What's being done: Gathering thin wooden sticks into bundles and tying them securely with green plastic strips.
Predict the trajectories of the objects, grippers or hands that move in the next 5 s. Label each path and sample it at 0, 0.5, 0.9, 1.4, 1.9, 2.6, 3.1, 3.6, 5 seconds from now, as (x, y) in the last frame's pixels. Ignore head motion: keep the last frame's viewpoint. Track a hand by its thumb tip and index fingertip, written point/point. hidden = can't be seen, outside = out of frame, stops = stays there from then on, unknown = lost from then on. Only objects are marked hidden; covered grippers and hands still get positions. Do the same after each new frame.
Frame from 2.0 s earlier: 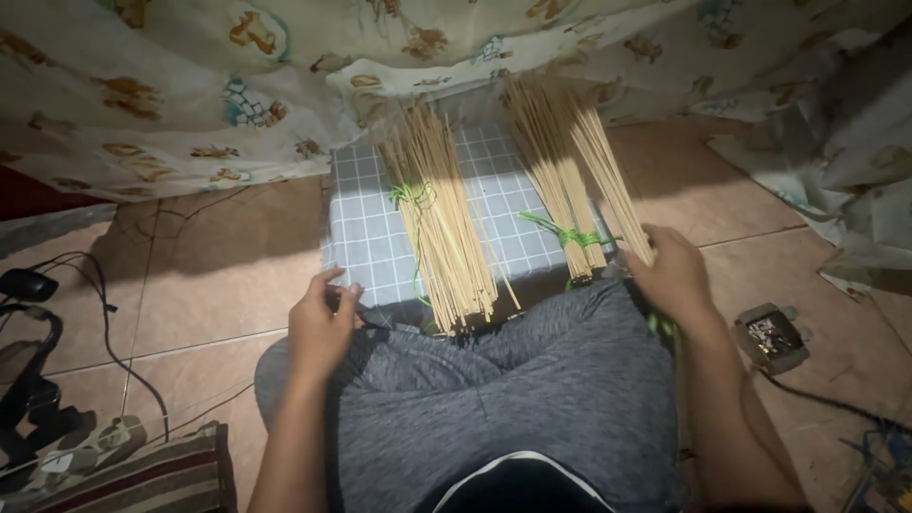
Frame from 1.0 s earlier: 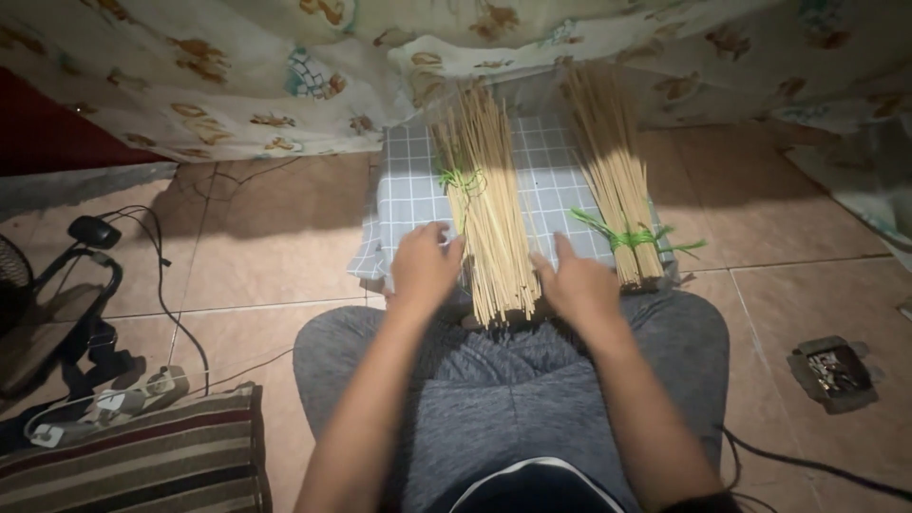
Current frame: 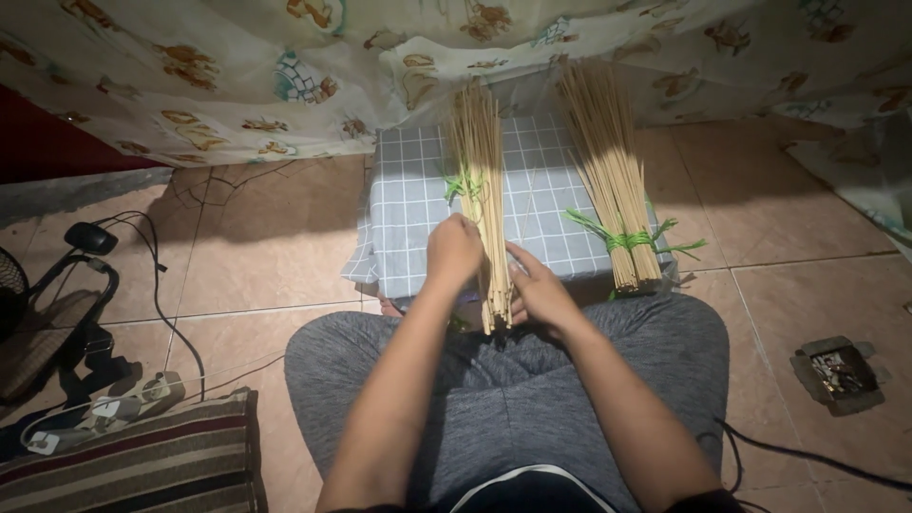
bundle of thin wooden sticks: (484, 208) (485, 211) (492, 212) (505, 215) (528, 205) (540, 200) (458, 200) (546, 107) (564, 116)
green plastic strip: (463, 187) (463, 187) (463, 187) (463, 187) (457, 189) (483, 164) stops
left hand: (467, 227)/(469, 233) (472, 230)/(476, 239) (480, 236)/(486, 244) (485, 245)/(499, 250) (346, 213)/(356, 206) (479, 233)/(478, 226) (506, 219)/(512, 209) (562, 176)/(552, 176) (540, 219)/(534, 212)
right hand: (511, 262)/(507, 243) (502, 268)/(520, 236) (510, 264)/(521, 247) (514, 266)/(519, 253) (536, 263)/(538, 248) (551, 267)/(549, 247) (515, 309)/(505, 286) (547, 216)/(589, 142) (494, 167)/(515, 152)

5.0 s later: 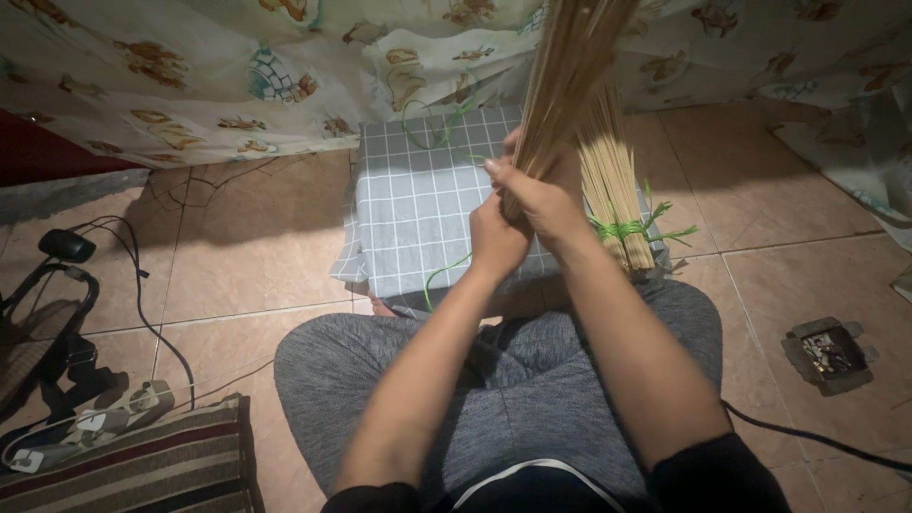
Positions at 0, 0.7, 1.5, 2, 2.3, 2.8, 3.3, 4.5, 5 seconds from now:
bundle of thin wooden sticks: (553, 107) (583, 107) (521, 146) (410, 157) (376, 163) (346, 168) (323, 189) (328, 273) (243, 306)
left hand: (532, 213)/(527, 207) (549, 232)/(544, 233) (539, 236)/(522, 262) (472, 208)/(487, 234) (446, 211)/(465, 244) (465, 225)/(482, 257) (482, 233)/(501, 216) (471, 300)/(472, 282) (389, 266)/(390, 257)
right hand: (483, 161)/(505, 146) (510, 132)/(530, 126) (527, 149)/(558, 97) (481, 314)/(494, 269) (532, 276)/(520, 239) (606, 234)/(543, 224) (502, 314)/(500, 272) (493, 315)/(501, 302) (444, 323)/(451, 328)

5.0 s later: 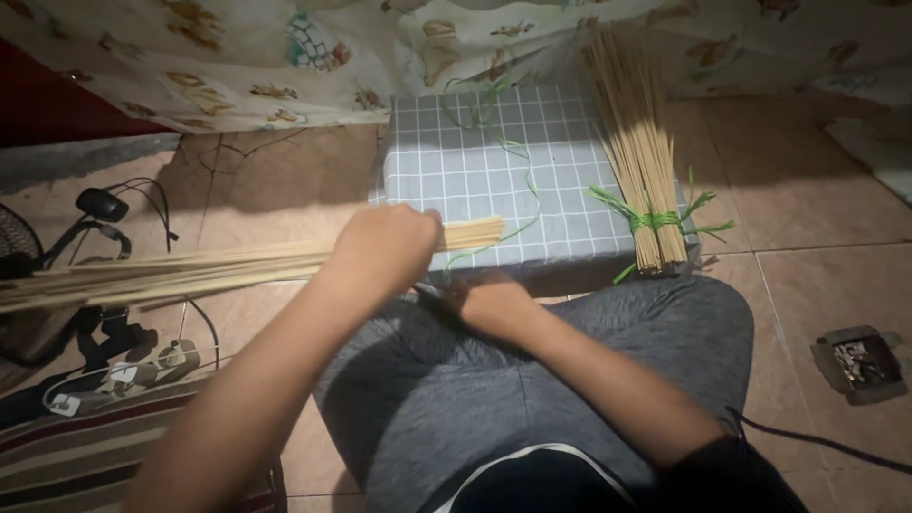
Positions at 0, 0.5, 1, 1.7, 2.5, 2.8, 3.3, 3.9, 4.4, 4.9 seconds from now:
bundle of thin wooden sticks: (271, 265) (297, 278) (395, 279) (283, 244) (286, 280) (305, 282) (295, 299) (332, 325) stops
green plastic strip: (509, 145) (525, 179) (469, 208) (488, 214) (491, 296) (530, 325) (502, 275) (515, 282) (543, 327) (505, 280)
left hand: (414, 237)/(416, 228) (425, 253)/(432, 234) (501, 281)/(505, 219) (457, 209)/(448, 212) (469, 255)/(462, 256) (502, 287)/(484, 284) (469, 259)/(468, 267) (474, 268)/(475, 265) (515, 290)/(501, 293) (475, 276)/(470, 278)
right hand: (463, 299)/(470, 305) (548, 204)/(548, 195) (511, 279)/(529, 245) (588, 277)/(571, 260) (590, 335)/(585, 313) (593, 204)/(583, 193) (536, 375)/(524, 355) (550, 315)/(537, 313) (589, 245)/(578, 237) (558, 369)/(560, 378)

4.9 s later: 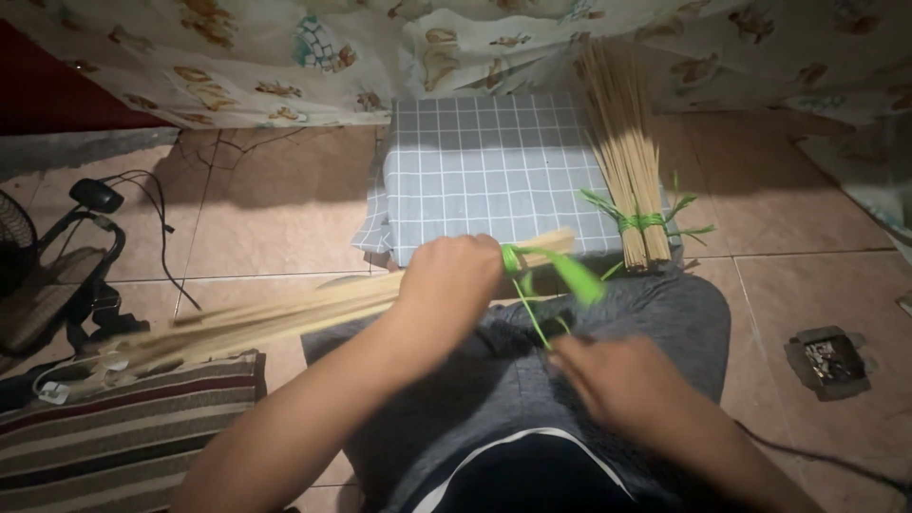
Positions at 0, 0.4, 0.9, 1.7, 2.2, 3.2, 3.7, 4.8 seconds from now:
bundle of thin wooden sticks: (342, 302) (342, 296) (336, 289) (350, 294) (403, 303) (456, 352) (485, 361) (481, 356)
green plastic strip: (513, 261) (556, 301) (518, 260) (529, 261) (557, 276) (510, 241) (539, 235) (522, 273)
left hand: (478, 264)/(474, 266) (516, 285)/(509, 288) (484, 257)/(484, 268) (493, 256)/(490, 266) (519, 278)/(517, 285) (528, 219)/(527, 222) (535, 238)/(541, 229) (501, 262)/(510, 260)
right hand: (556, 356)/(558, 365) (600, 236)/(592, 233) (560, 347)/(569, 357) (553, 342)/(552, 340) (556, 289)/(549, 298) (560, 280)/(557, 297) (549, 235)/(543, 241) (524, 255)/(522, 254)

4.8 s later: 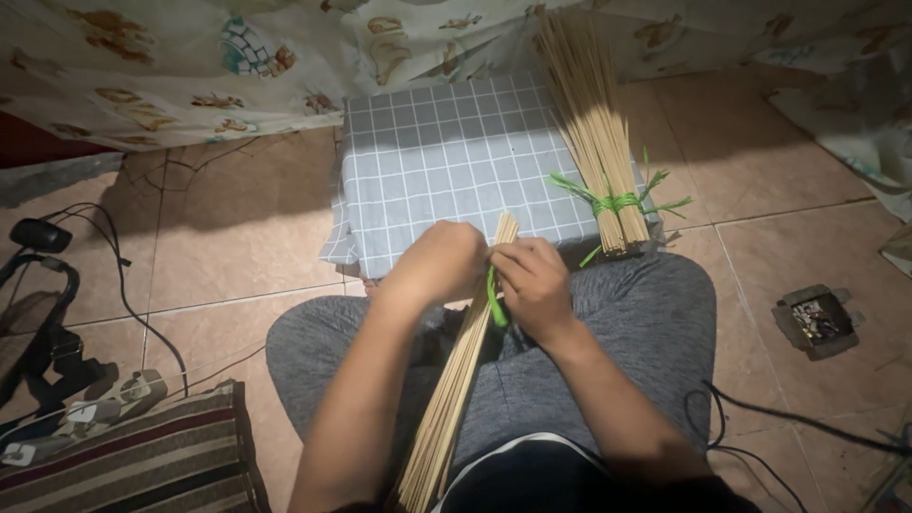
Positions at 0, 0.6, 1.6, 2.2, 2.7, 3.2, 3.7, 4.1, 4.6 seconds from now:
bundle of thin wooden sticks: (459, 370) (462, 371) (464, 376) (461, 368) (461, 368) (461, 365) (457, 363) (456, 366) (575, 187)
green plastic strip: (493, 278) (520, 270) (511, 247) (506, 243) (504, 245) (501, 257) (487, 256) (488, 259) (527, 244)
left hand: (470, 270)/(479, 265) (499, 248)/(517, 250) (499, 249)/(505, 239) (501, 256)/(508, 248) (492, 245)/(499, 249) (497, 246)/(501, 247) (467, 233)/(464, 237) (473, 233)/(481, 236) (358, 219)/(359, 210)
right hand: (493, 259)/(491, 259) (516, 262)/(507, 256) (517, 237)/(545, 216) (515, 244)/(514, 247) (502, 255)/(503, 246) (521, 249)/(520, 272) (528, 261)/(526, 282) (490, 286)/(477, 284) (706, 250)/(723, 231)

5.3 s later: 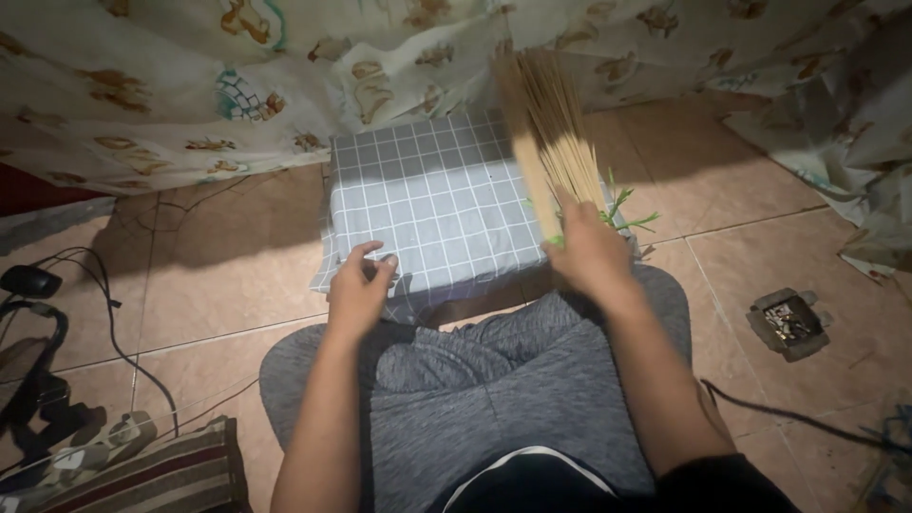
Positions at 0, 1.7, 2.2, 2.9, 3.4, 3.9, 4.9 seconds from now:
bundle of thin wooden sticks: (530, 160) (533, 169) (534, 165) (500, 175) (414, 171) (324, 200) (348, 180)
green plastic strip: (553, 241) (555, 233) (545, 240) (517, 261) (361, 359) (234, 287) (214, 280)
right hand: (549, 248)/(557, 199) (496, 262)/(498, 241) (545, 248)/(549, 220) (514, 280)/(509, 240) (569, 240)/(593, 214) (579, 244)/(604, 204) (581, 236)/(624, 193)

